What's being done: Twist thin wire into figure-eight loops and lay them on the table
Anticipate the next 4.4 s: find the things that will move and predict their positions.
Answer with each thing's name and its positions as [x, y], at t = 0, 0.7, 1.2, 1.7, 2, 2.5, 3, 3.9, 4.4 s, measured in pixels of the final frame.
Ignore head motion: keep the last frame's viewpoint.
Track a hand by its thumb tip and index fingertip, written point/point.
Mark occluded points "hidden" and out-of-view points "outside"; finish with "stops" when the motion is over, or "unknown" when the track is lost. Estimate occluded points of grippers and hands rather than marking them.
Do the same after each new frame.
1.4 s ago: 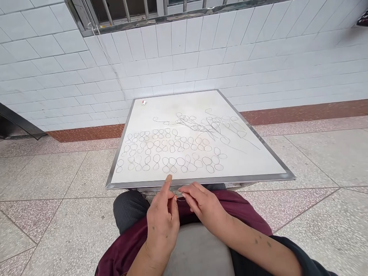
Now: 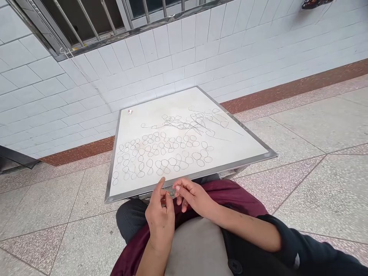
thin wire loop: [171, 192] [173, 198] [176, 198] [181, 190] [176, 194] [177, 201] [180, 204] [184, 200] [185, 203]
left hand: [168, 193]/[163, 180] [169, 195]/[170, 179] [172, 197]/[172, 176] [174, 196]/[177, 179] [168, 190]/[162, 180] [173, 197]/[168, 186] [180, 203]/[171, 189] [186, 206]/[176, 189] [184, 205]/[179, 190]
right hand: [175, 187]/[174, 190] [176, 193]/[175, 197] [174, 193]/[175, 194] [178, 183]/[181, 186] [179, 184]/[180, 187] [177, 192]/[177, 192] [180, 193]/[176, 186] [180, 191]/[179, 193] [183, 193]/[184, 199]

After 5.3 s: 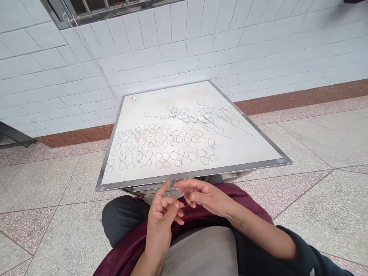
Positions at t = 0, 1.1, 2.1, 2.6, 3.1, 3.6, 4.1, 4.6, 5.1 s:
thin wire loop: [181, 206] [184, 205] [178, 205] [169, 208] [170, 211] [171, 220] [175, 219] stops
left hand: [177, 201]/[167, 183] [180, 201]/[168, 183] [173, 198]/[162, 183] [165, 198]/[155, 184] [166, 202]/[157, 187] [169, 211]/[164, 192] [173, 214]/[167, 196] [175, 213]/[169, 196] [176, 214]/[171, 200]
right hand: [189, 196]/[177, 187] [188, 189]/[178, 187] [177, 202]/[177, 193] [171, 211]/[172, 206] [174, 217]/[170, 211] [178, 225]/[172, 222] [177, 215]/[179, 222] [177, 214]/[182, 219] [177, 214]/[181, 220]

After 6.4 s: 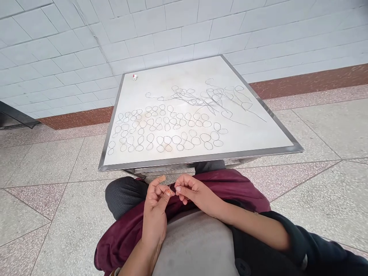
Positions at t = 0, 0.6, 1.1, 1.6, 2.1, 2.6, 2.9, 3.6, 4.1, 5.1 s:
thin wire loop: [174, 190] [174, 188] [176, 188] [175, 191] [176, 193] [179, 199] [179, 202] [178, 203] [179, 191] [178, 193]
left hand: [169, 188]/[164, 178] [167, 185]/[159, 176] [171, 187]/[163, 177] [171, 188]/[163, 175] [175, 191]/[165, 175] [176, 197]/[166, 175] [179, 200]/[169, 178] [178, 201]/[178, 180] [179, 190]/[177, 173] [171, 189]/[166, 178]
right hand: [176, 187]/[178, 189] [179, 187]/[180, 187] [180, 185]/[179, 185] [180, 187]/[178, 189] [180, 190]/[180, 192] [182, 195]/[174, 193] [183, 201]/[178, 199] [179, 200]/[179, 201] [180, 188]/[183, 188] [180, 188]/[183, 188]

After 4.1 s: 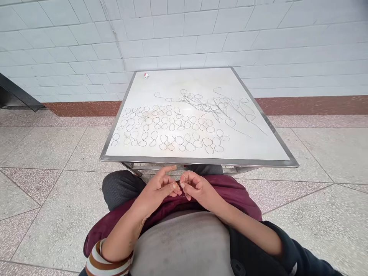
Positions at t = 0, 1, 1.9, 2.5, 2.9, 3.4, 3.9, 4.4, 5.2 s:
left hand: [179, 184]/[178, 169] [172, 184]/[167, 172] [179, 187]/[174, 173] [169, 182]/[166, 170] [171, 182]/[167, 172] [175, 183]/[173, 175] [176, 185]/[173, 174] [175, 183]/[173, 176] [177, 181]/[173, 172]

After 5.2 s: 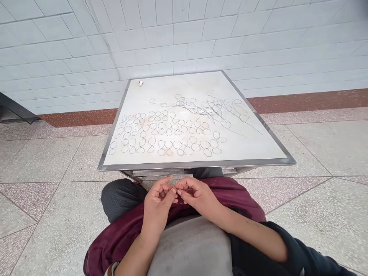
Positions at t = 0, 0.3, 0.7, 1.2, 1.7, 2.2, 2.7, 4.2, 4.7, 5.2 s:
thin wire loop: [177, 194] [176, 195] [177, 197] [178, 200] [181, 204] [180, 206] [180, 207] [171, 197] [170, 198] [171, 192]
left hand: [177, 188]/[173, 179] [176, 189]/[169, 175] [178, 192]/[171, 174] [177, 194]/[172, 177] [182, 199]/[175, 179] [180, 201]/[173, 178] [183, 203]/[172, 178] [168, 190]/[161, 176] [168, 192]/[160, 177] [167, 187]/[161, 175]
right hand: [178, 192]/[177, 192] [176, 191]/[175, 190] [179, 188]/[177, 189] [179, 189]/[177, 189] [180, 190]/[182, 191] [179, 189]/[179, 191] [177, 194]/[174, 195] [175, 194]/[174, 197] [175, 196]/[174, 200] [175, 192]/[174, 191]

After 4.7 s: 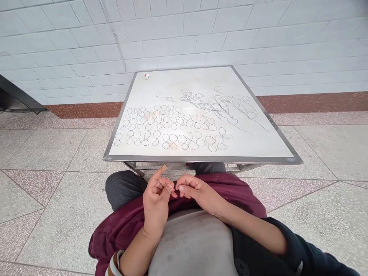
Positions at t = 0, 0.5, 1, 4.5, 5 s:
thin wire loop: [175, 189] [176, 183] [178, 178] [178, 169] [210, 163]
left hand: [172, 182]/[165, 168] [172, 178]/[166, 167] [172, 176]/[169, 164] [179, 167]/[175, 162] [205, 158]/[198, 149]
right hand: [179, 187]/[178, 191] [179, 183]/[179, 182] [183, 178]/[182, 177] [234, 156]/[226, 154] [221, 175]/[216, 173]

